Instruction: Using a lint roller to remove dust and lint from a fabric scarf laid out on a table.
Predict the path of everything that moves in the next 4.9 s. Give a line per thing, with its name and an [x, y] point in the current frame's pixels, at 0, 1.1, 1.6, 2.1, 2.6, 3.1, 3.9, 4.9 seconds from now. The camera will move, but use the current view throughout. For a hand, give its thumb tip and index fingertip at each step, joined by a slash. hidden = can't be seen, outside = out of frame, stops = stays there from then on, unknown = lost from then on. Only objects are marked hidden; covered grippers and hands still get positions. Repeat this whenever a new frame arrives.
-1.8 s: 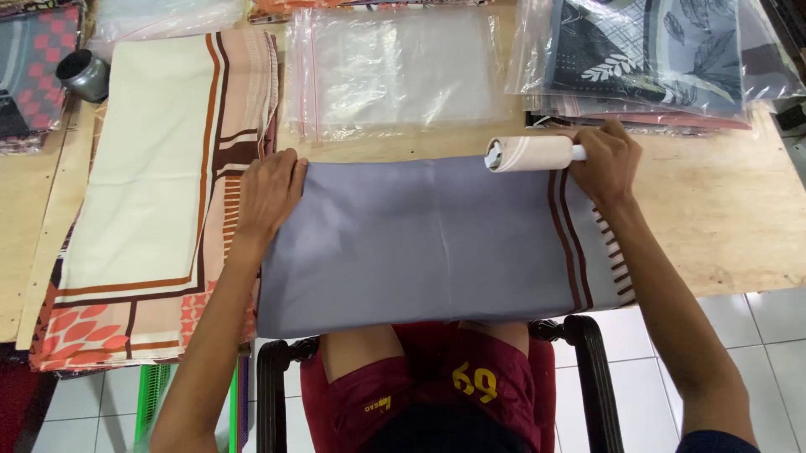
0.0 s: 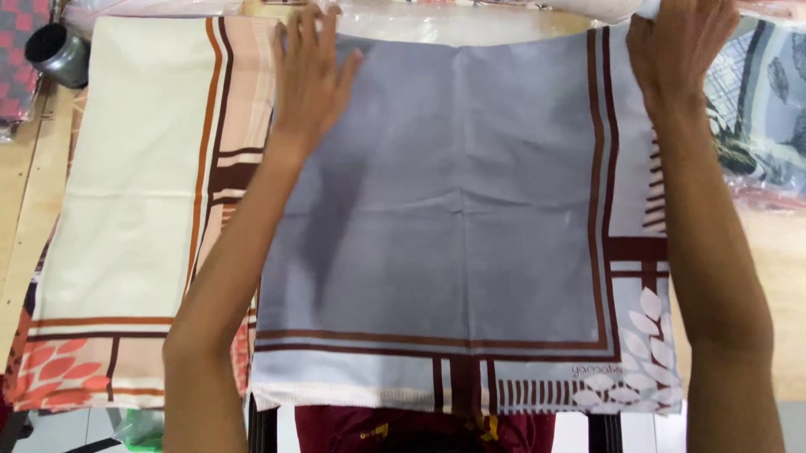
white lint roller: hidden [537, 346] [485, 370] [649, 404] [653, 420] [560, 389] [491, 271] [525, 266]
left hand: [356, 53]/[339, 14] [477, 353]/[477, 299] [460, 344]/[466, 301] [470, 355]/[467, 302] [472, 357]/[471, 304] [478, 369]/[469, 305] [458, 255]/[461, 211] [468, 264]/[461, 205]

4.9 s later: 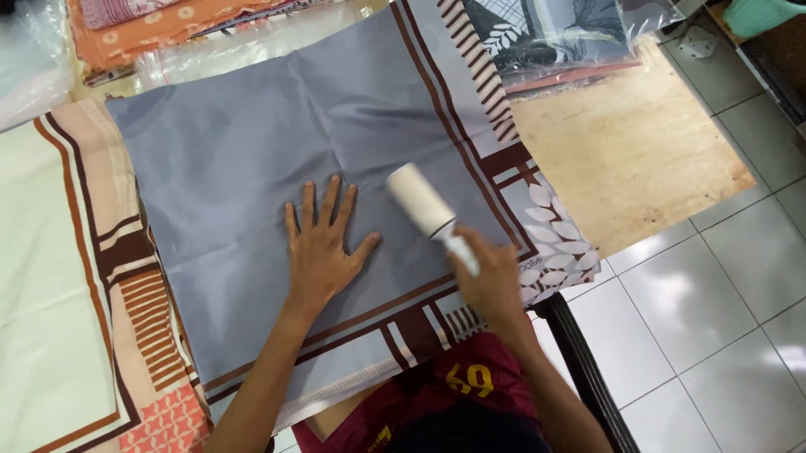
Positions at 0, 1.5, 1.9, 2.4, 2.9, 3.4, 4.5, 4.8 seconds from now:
white lint roller: [432, 214] [479, 238] [575, 217] [554, 228] [450, 307] [599, 264] [322, 245] [252, 278]
left hand: [381, 234]/[354, 187] [382, 234]/[353, 186] [381, 235]/[352, 186] [381, 237]/[355, 184] [405, 296]/[401, 218] [404, 302]/[401, 222] [204, 217]/[215, 210] [203, 231]/[217, 216]
right hand: [449, 253]/[452, 236] [492, 282]/[498, 264] [559, 269]/[573, 254] [552, 271]/[566, 256] [477, 360]/[482, 336] [590, 317]/[605, 305] [368, 273]/[362, 254] [294, 269]/[281, 257]

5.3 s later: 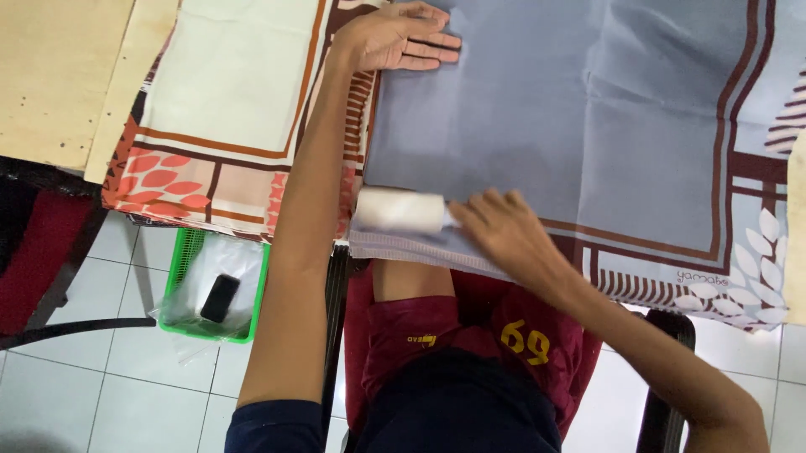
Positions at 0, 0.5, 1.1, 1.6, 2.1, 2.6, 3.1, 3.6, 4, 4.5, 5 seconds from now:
white lint roller: [419, 211] [466, 254] [546, 260] [533, 186] [448, 111] [414, 253] [479, 173] [482, 153] [683, 162] [534, 222] [728, 259]
left hand: [446, 27]/[450, 25] [414, 80]/[432, 84] [446, 200]/[442, 162] [409, 127]/[405, 104] [467, 27]/[480, 32] [463, 36]/[474, 32] [419, 110]/[432, 78] [439, 129]/[434, 86] [439, 130]/[434, 83] [479, 193]/[473, 135] [477, 194]/[471, 135]
right hand: [470, 228]/[452, 203] [465, 308]/[458, 296] [537, 306]/[524, 296] [530, 235]/[544, 218] [481, 138]/[483, 122] [462, 259]/[452, 244] [491, 234]/[476, 222] [482, 202]/[470, 197] [653, 204]/[635, 202] [529, 280]/[518, 264] [690, 300]/[674, 290]

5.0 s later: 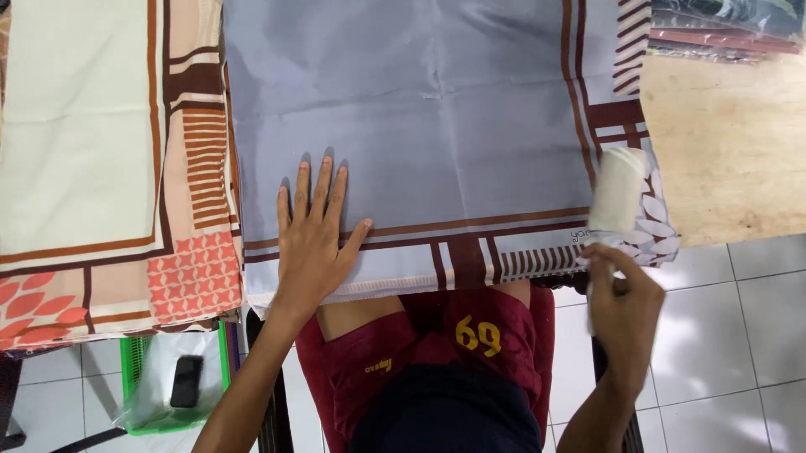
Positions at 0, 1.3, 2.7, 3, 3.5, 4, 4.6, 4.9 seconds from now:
white lint roller: [612, 214] [675, 264] [406, 308] [340, 324] [561, 271] [407, 313] [558, 277] [429, 307]
left hand: [369, 220]/[343, 166] [370, 224]/[347, 170] [344, 256]/[342, 222] [336, 280]/[343, 238] [342, 281]/[338, 234] [296, 286]/[320, 255] [321, 259]/[325, 249] [268, 260]/[300, 254]
right hand: [593, 261]/[578, 255] [652, 309]/[636, 302] [427, 345]/[434, 338] [360, 349]/[367, 328] [522, 292]/[509, 295] [405, 332]/[402, 333] [522, 295]/[540, 279] [438, 325]/[432, 312]

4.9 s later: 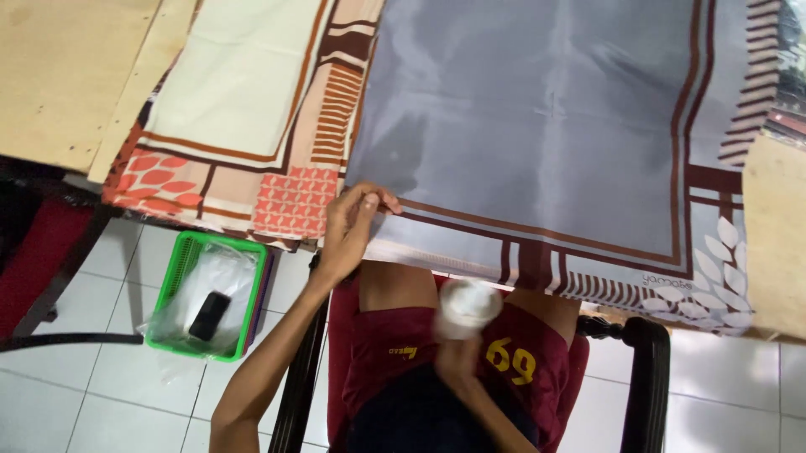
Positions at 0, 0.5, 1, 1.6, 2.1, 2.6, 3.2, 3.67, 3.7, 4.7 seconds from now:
white lint roller: [463, 315] [391, 261] [515, 296] [459, 133] [433, 131] [410, 235] [493, 159] [471, 172] [475, 171] [573, 197]
left hand: [372, 199]/[393, 208] [352, 223]/[393, 216] [354, 183]/[386, 194] [358, 257]/[374, 229] [407, 71]/[416, 90] [449, 102]/[442, 95] [426, 106]/[440, 96] [434, 134]/[440, 105] [436, 134]/[440, 104] [502, 195]/[495, 147]
right hand: [467, 334]/[464, 321] [397, 279]/[395, 261] [479, 313]/[469, 301] [486, 163]/[488, 156] [461, 142]/[462, 131] [453, 250]/[435, 228] [513, 215]/[511, 192] [476, 218]/[467, 222] [481, 218]/[472, 221] [578, 244]/[561, 239]

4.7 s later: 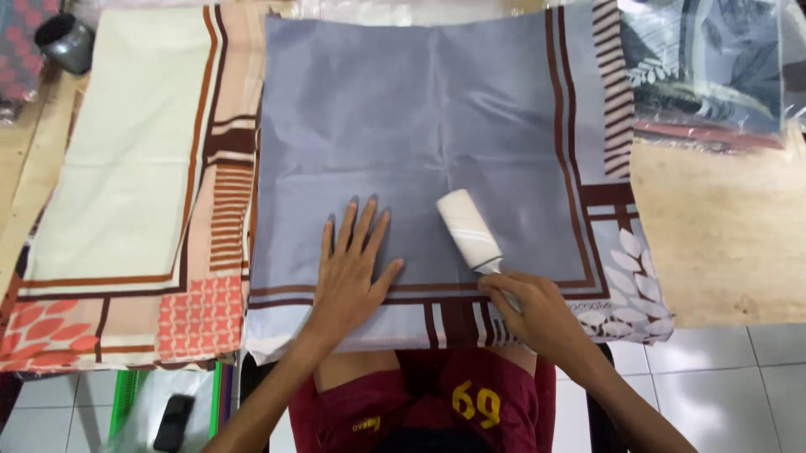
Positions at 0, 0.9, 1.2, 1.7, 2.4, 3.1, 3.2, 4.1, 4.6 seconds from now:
white lint roller: [476, 245] [551, 251] [571, 243] [594, 250] [593, 264] [580, 288] [617, 285] [647, 299] [567, 310]
left hand: [404, 263]/[389, 216] [404, 255]/[388, 215] [406, 259]/[388, 211] [406, 259]/[385, 210] [406, 257]/[386, 208] [407, 258]/[387, 209] [407, 258]/[387, 209] [410, 265]/[388, 209] [483, 306]/[483, 254]
right hand: [490, 291]/[475, 289] [551, 298]/[542, 289] [559, 296]/[551, 284] [582, 298]/[574, 287] [582, 310]/[576, 298] [578, 336]/[572, 324] [605, 330]/[600, 319] [621, 344]/[614, 339] [572, 359]/[581, 348]

